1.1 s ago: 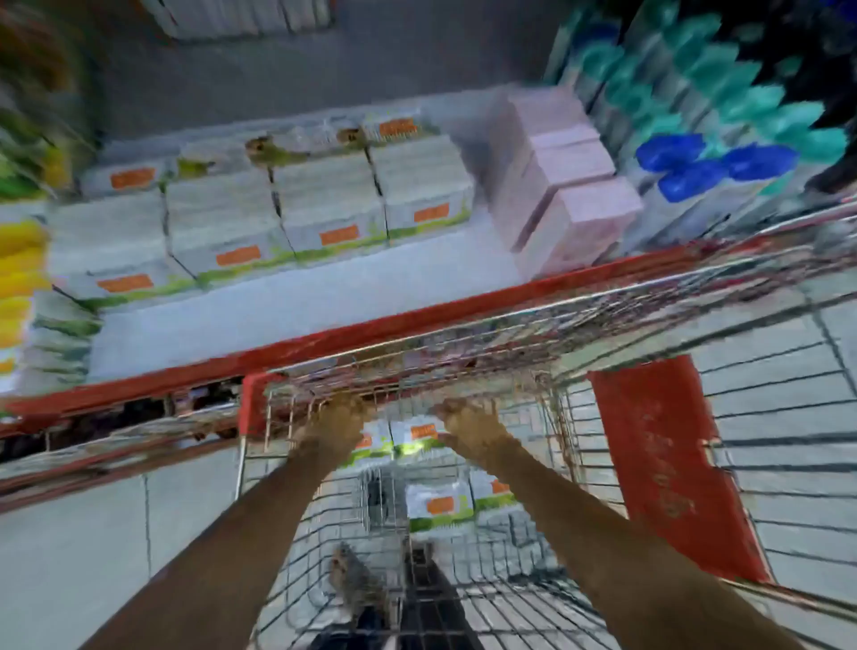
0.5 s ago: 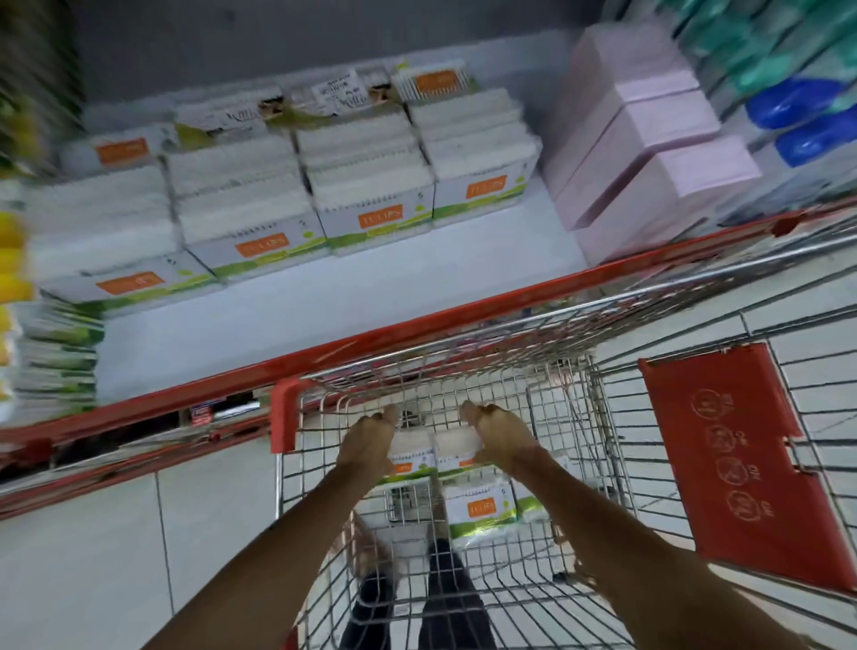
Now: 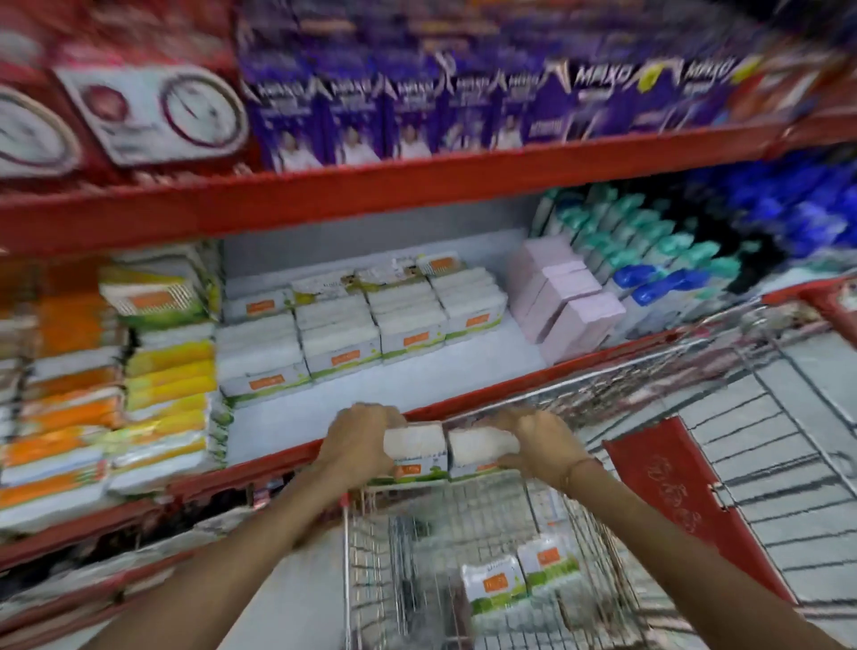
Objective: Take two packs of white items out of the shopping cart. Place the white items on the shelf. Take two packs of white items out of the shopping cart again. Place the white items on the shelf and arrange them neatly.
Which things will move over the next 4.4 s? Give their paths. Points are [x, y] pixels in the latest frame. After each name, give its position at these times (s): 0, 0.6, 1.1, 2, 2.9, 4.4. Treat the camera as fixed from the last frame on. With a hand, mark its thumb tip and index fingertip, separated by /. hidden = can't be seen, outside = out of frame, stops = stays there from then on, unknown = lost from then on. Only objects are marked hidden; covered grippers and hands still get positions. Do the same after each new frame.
white pack with orange and green label: [411, 453] [289, 407] [283, 415] hidden [265, 407] [265, 407]
white pack with orange and green label: [481, 450] [356, 393] [352, 399] stops
white pack with orange and green label: [494, 586] [494, 586] [494, 586] [496, 577] [468, 517] [445, 371]
white pack with orange and green label: [549, 562] [549, 562] [549, 562] [546, 555] [545, 500] [511, 355]
left hand: [400, 472]/[405, 428] [269, 424]/[265, 372] [307, 420]/[298, 364] [496, 558]/[486, 534] [468, 532]/[454, 490] [401, 370]/[391, 370]
right hand: [493, 460]/[483, 415] [374, 396]/[357, 355] [363, 407]/[357, 358] [546, 552]/[538, 520] [555, 507]/[543, 467] [483, 352]/[480, 349]

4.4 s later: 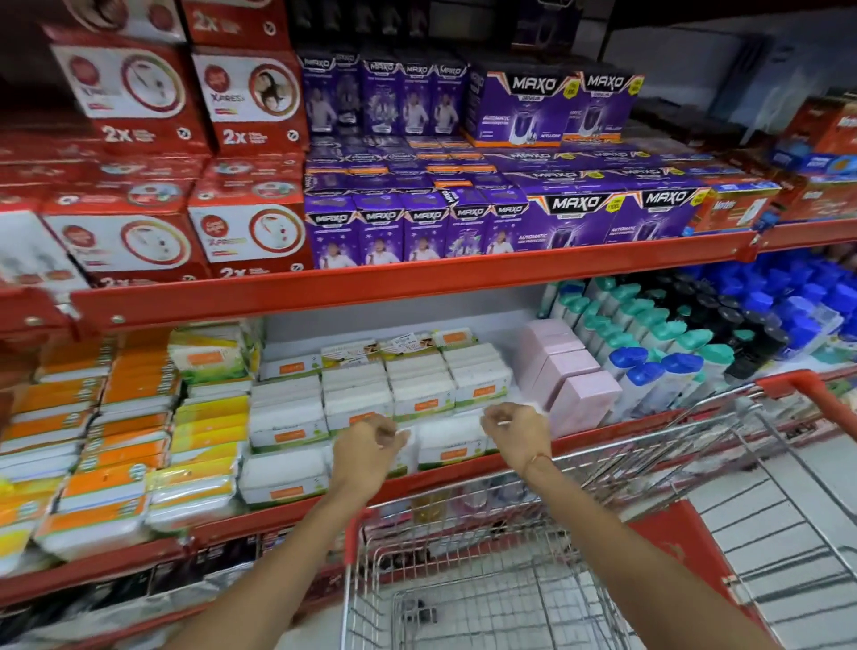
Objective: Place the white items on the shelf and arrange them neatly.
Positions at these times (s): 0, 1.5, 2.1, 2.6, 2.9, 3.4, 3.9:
white pack with orange and green label: [284, 476] [284, 476] [284, 476] [284, 476] [300, 442] [296, 442] [279, 439]
white pack with orange and green label: [367, 458] [361, 430] [361, 430] [361, 430] [362, 428] [362, 433] [362, 423]
white pack with orange and green label: [449, 440] [449, 440] [437, 422] [435, 415] [437, 413] [437, 413] [429, 415]
white pack with orange and green label: [510, 425] [513, 424] [500, 411] [492, 402] stops
left hand: [409, 432]/[400, 432] [359, 443]/[367, 475] [425, 418]/[420, 430] [418, 409]/[423, 430] [334, 435]/[299, 387] [324, 457]/[289, 408] [411, 435]/[368, 347]
right hand: [485, 421]/[483, 418] [421, 440]/[426, 464] [502, 409]/[500, 414] [478, 377]/[495, 403] [346, 443]/[356, 363] [344, 454]/[350, 370] [412, 422]/[420, 334]

